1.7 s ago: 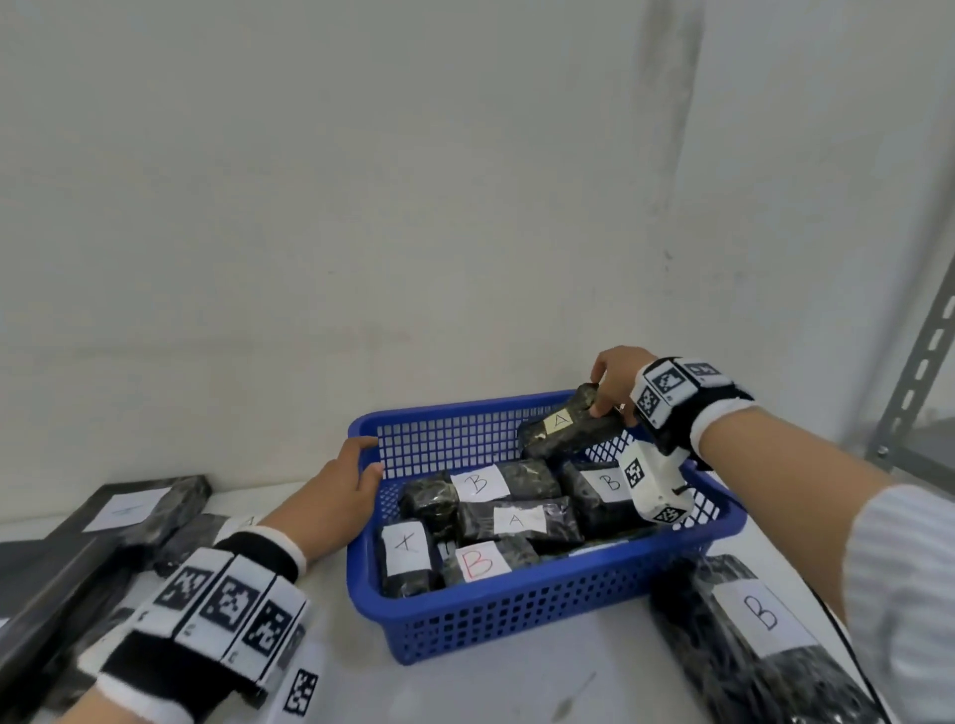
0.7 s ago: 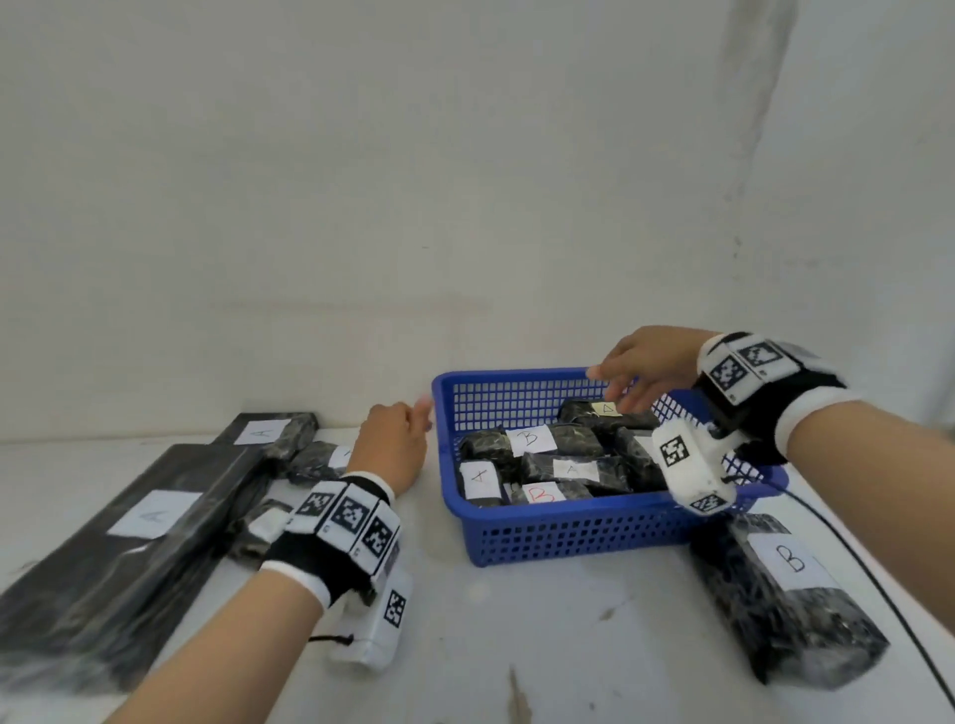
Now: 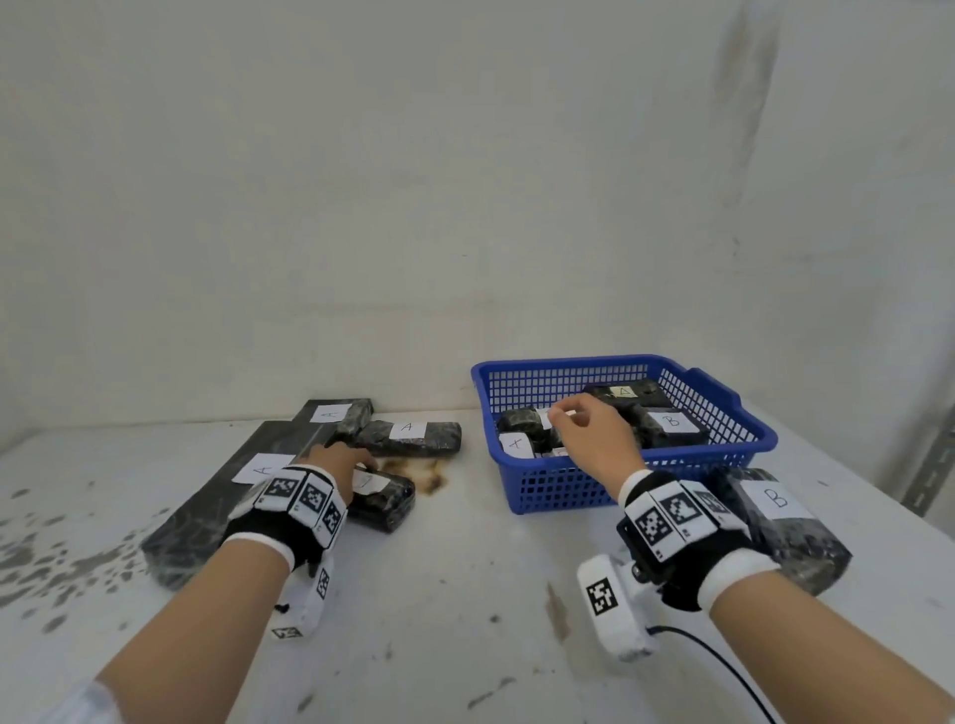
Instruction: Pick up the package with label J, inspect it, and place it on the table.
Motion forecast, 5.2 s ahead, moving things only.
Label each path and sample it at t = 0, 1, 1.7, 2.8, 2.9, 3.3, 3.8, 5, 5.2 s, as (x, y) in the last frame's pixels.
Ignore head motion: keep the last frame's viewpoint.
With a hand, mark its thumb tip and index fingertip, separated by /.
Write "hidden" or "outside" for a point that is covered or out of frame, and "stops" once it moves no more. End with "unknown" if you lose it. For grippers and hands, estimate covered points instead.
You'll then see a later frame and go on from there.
small black package with J/B-like label: (373, 496) (484, 355) (498, 347) (492, 340) (497, 345) (502, 350) (498, 354) (484, 348) (498, 354)
left hand: (340, 493)/(374, 466) (442, 360)/(433, 298) (487, 370)/(447, 281) (423, 317)/(442, 284) (432, 318)/(449, 290) (492, 343)/(462, 301) (433, 303)/(456, 331) (441, 303)/(450, 329) (468, 309)/(457, 326)
right hand: (552, 405)/(551, 408) (541, 341)/(512, 305) (516, 375)/(521, 291) (541, 324)/(523, 284) (537, 324)/(526, 280) (515, 339)/(530, 283) (554, 298)/(528, 294) (534, 308)/(527, 315) (529, 310)/(530, 324)

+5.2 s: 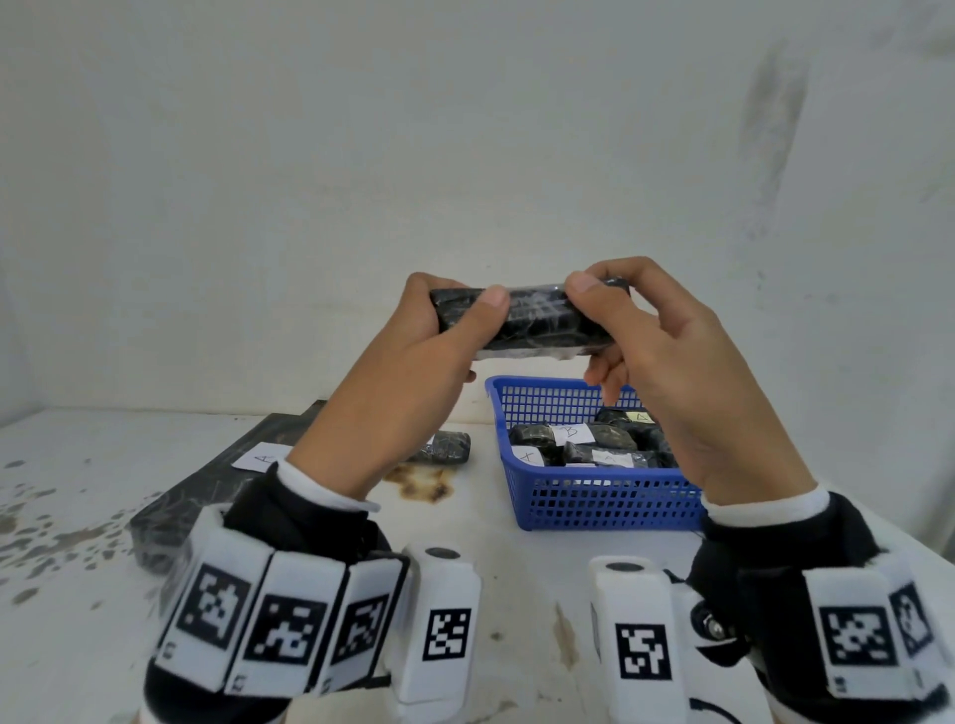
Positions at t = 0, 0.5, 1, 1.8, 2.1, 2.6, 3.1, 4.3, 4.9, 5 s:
small black package with J/B-like label: (531, 319) (539, 320) (525, 312) (531, 312) (533, 322) (536, 328) (517, 299) (539, 316) (532, 307) (529, 309)
left hand: (505, 269)/(488, 295) (494, 276)/(492, 294) (486, 315)/(475, 268) (470, 280)/(486, 276) (478, 267)/(489, 287) (507, 279)/(491, 291) (484, 288)/(481, 274) (503, 278)/(514, 282) (505, 319)/(485, 265) (489, 305)/(484, 271)
right hand: (566, 277)/(565, 296) (544, 312)/(561, 279) (562, 311)/(571, 250) (574, 288)/(574, 250) (592, 265)/(565, 266) (546, 299)/(562, 280) (584, 284)/(560, 247) (552, 310)/(567, 275) (557, 294)/(576, 248) (563, 299)/(577, 255)

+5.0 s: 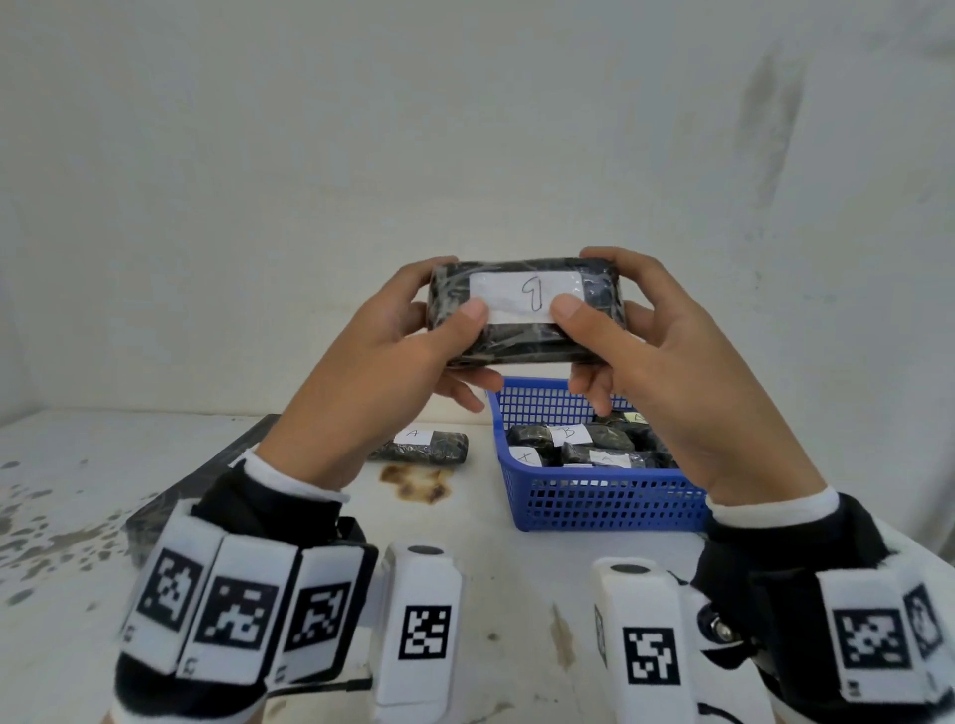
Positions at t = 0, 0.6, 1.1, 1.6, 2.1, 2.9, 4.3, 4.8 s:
small black package with J/B-like label: (525, 309) (527, 313) (524, 313) (534, 335) (520, 310) (518, 340) stops
left hand: (485, 305)/(481, 271) (508, 317)/(486, 267) (463, 278)/(485, 303) (496, 278)/(497, 306) (495, 284)/(475, 291) (499, 275)/(476, 286) (501, 295)/(508, 292) (503, 288)/(498, 315)
right hand: (559, 299)/(573, 255) (528, 317)/(575, 252) (577, 276)/(567, 245) (559, 281)/(569, 284) (550, 283)/(555, 253) (538, 301)/(543, 323) (538, 317)/(525, 302) (539, 334)/(525, 309)

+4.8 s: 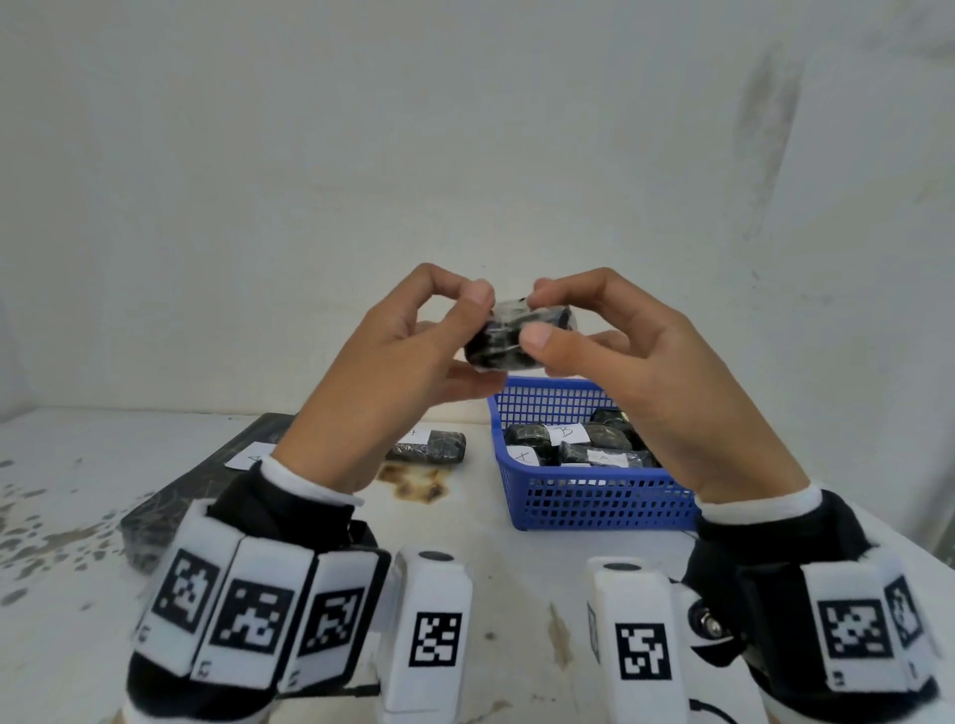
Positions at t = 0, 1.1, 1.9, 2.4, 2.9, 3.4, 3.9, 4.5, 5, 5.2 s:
small black package with J/B-like label: (516, 334) (518, 333) (515, 362) (518, 332) (512, 341) (512, 324) (526, 345) (520, 366) stops
left hand: (502, 286)/(496, 314) (500, 313)/(484, 271) (500, 302)/(485, 292) (491, 296)/(506, 295) (487, 278)/(497, 328) (495, 313)/(473, 274) (520, 304)/(492, 273) (501, 307)/(493, 302) (515, 298)/(513, 310) (498, 298)/(510, 318)
right hand: (538, 332)/(524, 308) (532, 319)/(539, 272) (537, 310)/(532, 293) (531, 311)/(521, 292) (531, 315)/(511, 308) (526, 340)/(561, 233) (535, 317)/(552, 247) (534, 312)/(532, 277) (541, 317)/(528, 306) (540, 310)/(527, 316)

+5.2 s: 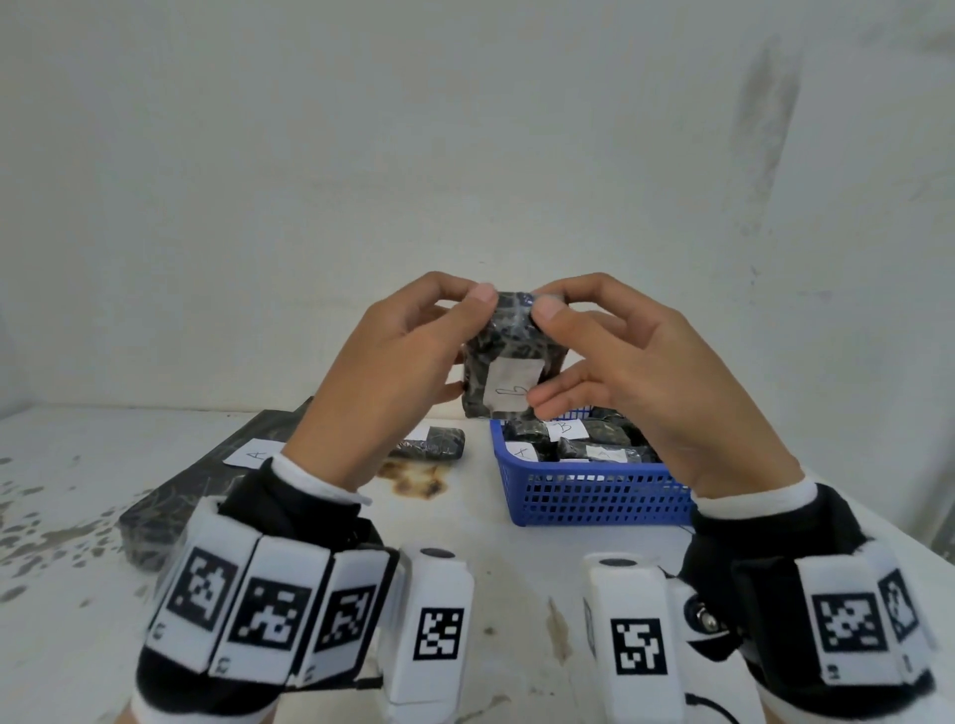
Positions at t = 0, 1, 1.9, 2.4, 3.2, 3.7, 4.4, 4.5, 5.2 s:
small black package with J/B-like label: (513, 355) (511, 294) (511, 318) (509, 333) (509, 326) (518, 321) (659, 436) (685, 478) (702, 543)
left hand: (496, 293)/(508, 313) (493, 306)/(455, 233) (471, 271)/(456, 269) (476, 279)/(478, 307) (512, 298)/(475, 293) (476, 285)/(471, 284) (639, 470)/(597, 412) (659, 505)/(617, 453) (678, 550)/(622, 502)
right hand: (538, 305)/(525, 311) (553, 300)/(566, 229) (562, 283)/(554, 265) (545, 295)/(552, 286) (556, 270)/(533, 304) (576, 287)/(566, 253) (684, 406)/(675, 398) (719, 428)/(712, 434) (789, 577)/(783, 503)

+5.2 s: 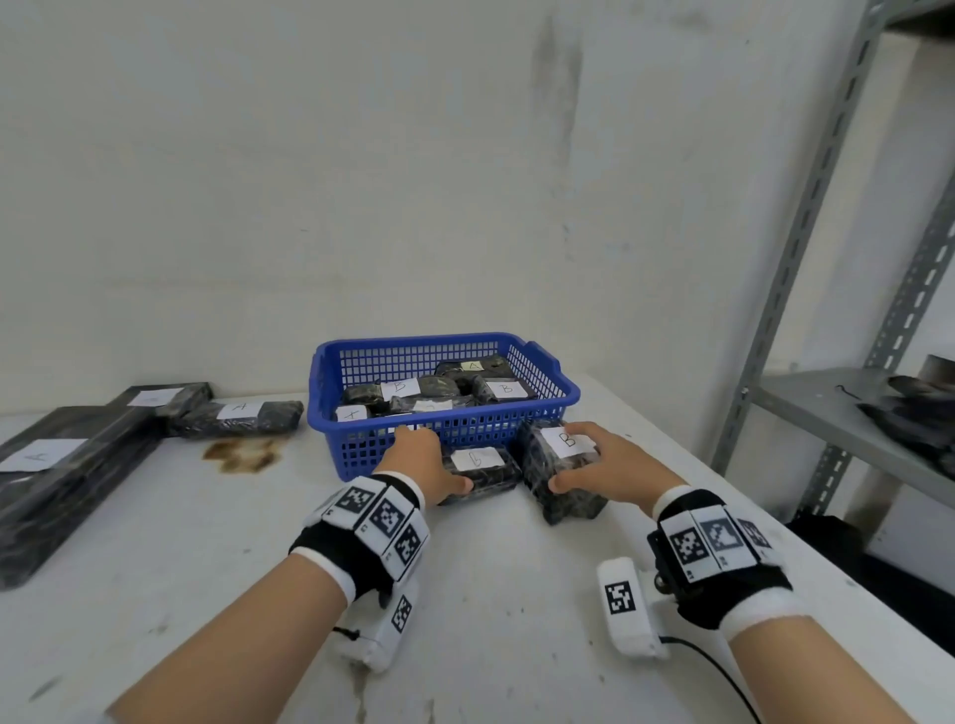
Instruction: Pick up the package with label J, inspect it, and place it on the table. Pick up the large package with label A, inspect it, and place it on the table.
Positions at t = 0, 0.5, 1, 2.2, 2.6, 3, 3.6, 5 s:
small black package with J/B-like label: (476, 470) (475, 472) (428, 472) stops
large flat black package with label A: (52, 478) (52, 478) (52, 478) (56, 408) (165, 329) (262, 288) (267, 248) (265, 254)
thick black package with label B: (561, 469) (560, 469) (527, 480) (527, 480) (527, 480) (527, 480) hidden hidden
left hand: (472, 479)/(435, 447) (457, 479)/(435, 467) (319, 410)/(323, 431) (34, 455)/outside (35, 420)/(24, 290) (125, 306)/(15, 184) (103, 298)/(43, 182) (193, 294)/(54, 195)
right hand: (550, 485)/(560, 427) (542, 478)/(561, 426) (470, 411)/(467, 417) (227, 461)/(243, 455) (247, 246)/(270, 270) (339, 283)/(358, 241) (340, 282)/(344, 223) (246, 282)/(357, 191)

